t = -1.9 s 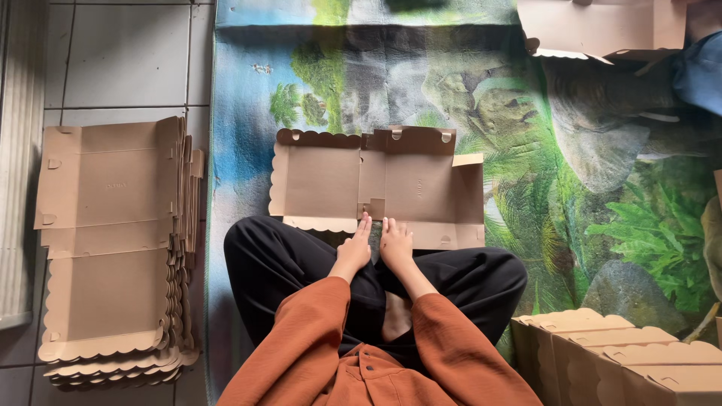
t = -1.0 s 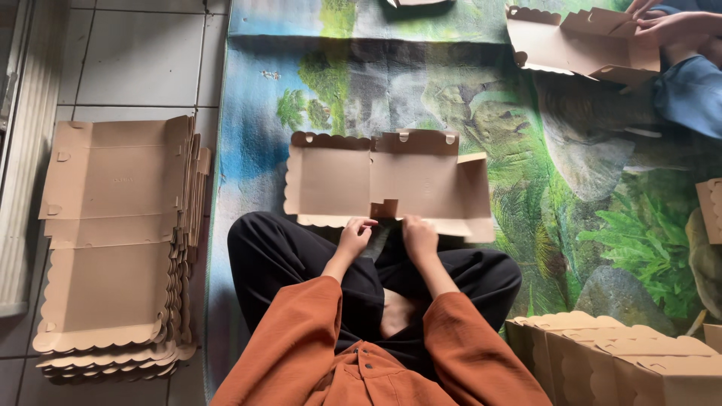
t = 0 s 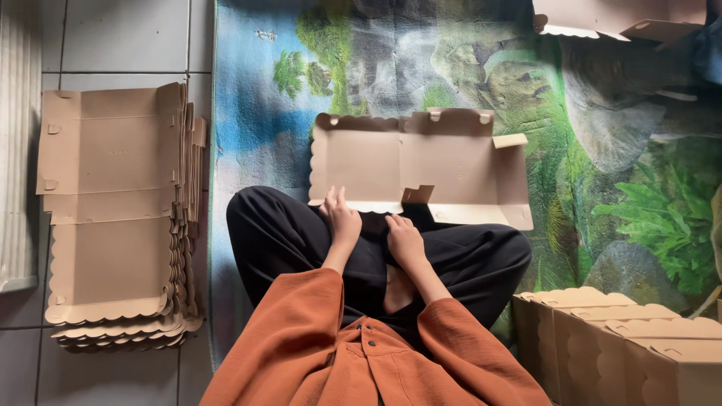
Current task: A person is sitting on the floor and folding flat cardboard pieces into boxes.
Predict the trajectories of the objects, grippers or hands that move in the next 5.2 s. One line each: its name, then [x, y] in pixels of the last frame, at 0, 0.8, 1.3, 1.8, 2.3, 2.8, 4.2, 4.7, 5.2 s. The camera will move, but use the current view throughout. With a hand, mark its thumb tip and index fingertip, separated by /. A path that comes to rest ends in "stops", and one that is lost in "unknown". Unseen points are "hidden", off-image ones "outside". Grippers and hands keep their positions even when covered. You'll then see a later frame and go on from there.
brown scalloped cardboard box blank: [417, 166] [442, 155] [448, 158] [449, 156] [447, 153] [446, 153] [449, 145] [391, 127] [393, 118]
left hand: [347, 212]/[343, 189] [370, 214]/[364, 198] [382, 224]/[387, 208] [392, 223]/[388, 200] [390, 226]/[388, 199] [390, 226]/[387, 199] [364, 205]/[368, 203] [387, 231]/[392, 226] [367, 216]/[365, 202]
right hand: [392, 232]/[387, 216] [407, 200]/[406, 198] [414, 196]/[412, 191] [403, 232]/[403, 197] [400, 227]/[401, 195] [409, 221]/[413, 190] [402, 210]/[410, 188] [401, 213]/[415, 190] [418, 196]/[430, 193]

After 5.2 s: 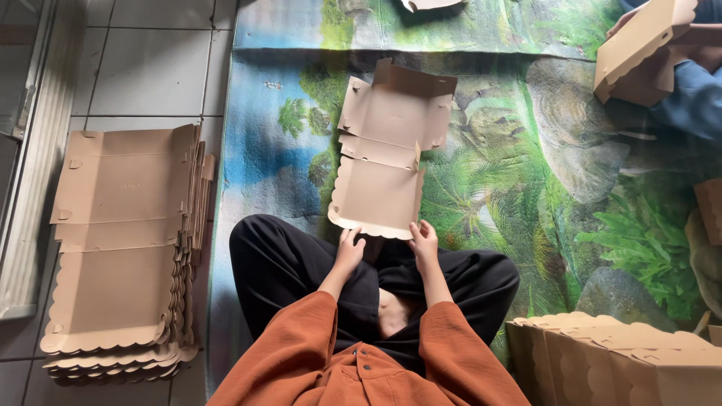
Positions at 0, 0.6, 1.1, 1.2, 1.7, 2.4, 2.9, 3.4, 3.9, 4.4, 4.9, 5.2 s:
left hand: [363, 240]/[361, 228] [361, 242]/[358, 230] [363, 250]/[362, 243] [363, 251]/[360, 238] [358, 249]/[355, 230] [360, 252]/[356, 226] [361, 246]/[357, 226] [358, 237]/[348, 223] [370, 256]/[382, 259] [359, 245]/[365, 243] [359, 242]/[365, 240] [357, 241]/[363, 238]
right hand: [410, 221]/[422, 220] [410, 245]/[413, 224] [405, 249]/[401, 230] [405, 250]/[401, 232] [399, 251]/[395, 228] [406, 241]/[424, 219] [401, 247]/[408, 232] [408, 233]/[411, 222] [418, 234]/[416, 218] [364, 223]/[370, 204] [377, 218]/[373, 205] [405, 222]/[395, 218]

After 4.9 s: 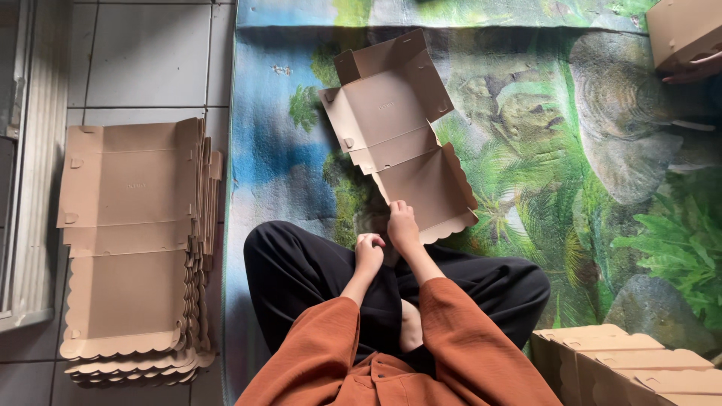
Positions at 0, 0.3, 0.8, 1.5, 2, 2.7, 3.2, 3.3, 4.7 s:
brown scalloped cardboard box blank: [397, 141] [397, 152] [388, 170] [387, 168] [383, 164] [386, 164] [389, 164] [390, 164] [409, 171]
left hand: [375, 249]/[382, 246] [374, 248]/[380, 245] [374, 247]/[380, 240] [377, 254]/[363, 223] [379, 253]/[363, 222] [380, 253]/[369, 222] [379, 252]/[372, 223] [380, 252]/[372, 222] [387, 251]/[396, 227]
right hand: [395, 222]/[391, 208] [425, 228]/[415, 223] [432, 235]/[432, 225] [431, 210]/[436, 214] [435, 227]/[438, 198] [449, 229]/[450, 192] [424, 232]/[415, 201] [426, 228]/[415, 200] [422, 236]/[409, 203]

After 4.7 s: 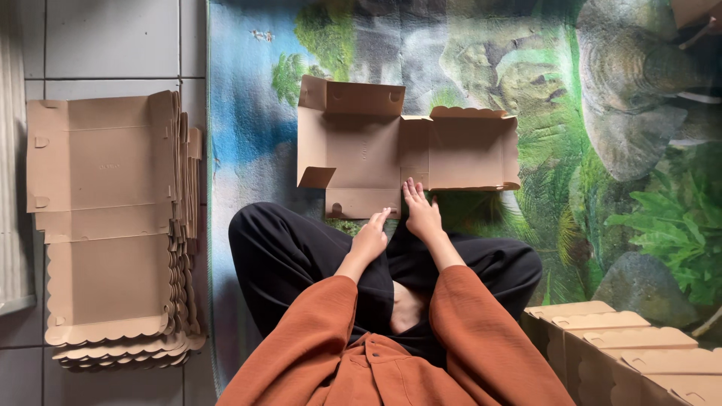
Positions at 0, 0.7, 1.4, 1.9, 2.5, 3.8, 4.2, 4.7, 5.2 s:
brown scalloped cardboard box blank: [404, 150] [406, 159] [417, 167] [423, 175] [421, 163] [421, 156] [425, 162] [427, 168] [415, 150]
left hand: [381, 234]/[390, 209] [343, 221]/[338, 208] [369, 238]/[377, 225] [357, 217]/[346, 202] [371, 235]/[370, 237] [379, 247]/[390, 217] [370, 219]/[377, 213] [397, 252]/[402, 247] [377, 234]/[388, 239]
right hand: [417, 218]/[404, 184] [419, 234]/[405, 215] [419, 254]/[411, 243] [418, 249]/[415, 236] [415, 235]/[399, 206] [437, 214]/[429, 189] [407, 228]/[422, 212] [397, 228]/[417, 226] [416, 220]/[431, 203]

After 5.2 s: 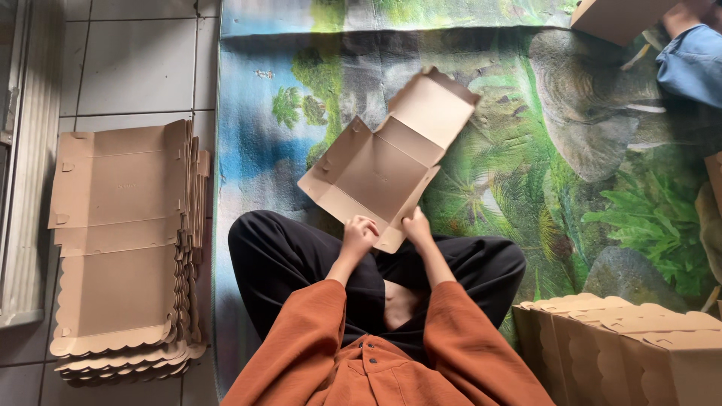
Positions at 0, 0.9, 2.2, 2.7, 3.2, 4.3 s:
left hand: [367, 233]/[378, 236] [349, 215]/[341, 210] [363, 219]/[359, 219] [372, 222]/[369, 221] stops
right hand: [403, 219]/[416, 206] [366, 232]/[367, 223] [395, 217]/[402, 221] [378, 211]/[381, 213] [377, 223]/[376, 212] [377, 220]/[371, 211]

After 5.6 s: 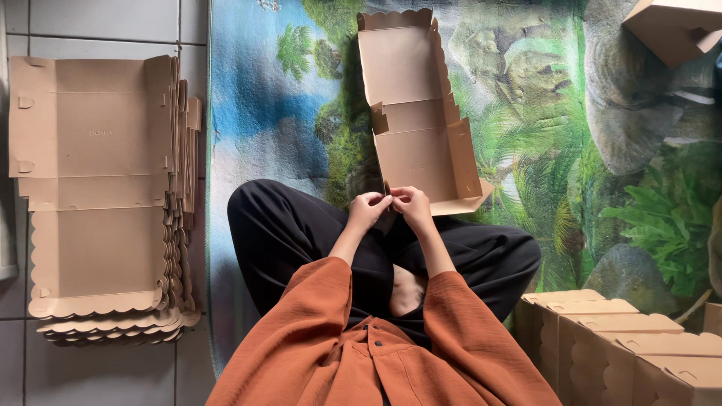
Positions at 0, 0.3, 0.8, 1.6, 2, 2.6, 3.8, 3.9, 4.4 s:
brown scalloped cardboard box blank: [413, 121] [413, 120] [411, 122] [409, 123] [408, 123] [408, 122] [409, 124] [408, 125] [411, 146]
left hand: [393, 199]/[387, 198] [381, 196]/[364, 193] [376, 197]/[373, 193] [372, 209]/[364, 206] [366, 206]/[362, 209] [368, 194]/[364, 195] [360, 198]/[359, 203] [362, 197]/[358, 201] [387, 210]/[388, 205]
right hand: [391, 200]/[389, 191] [383, 199]/[385, 192] [381, 199]/[392, 192] [370, 202]/[373, 191] [372, 199]/[375, 191] [373, 197]/[375, 190] [476, 191]/[474, 189] [476, 192]/[472, 188] [449, 216]/[443, 211]

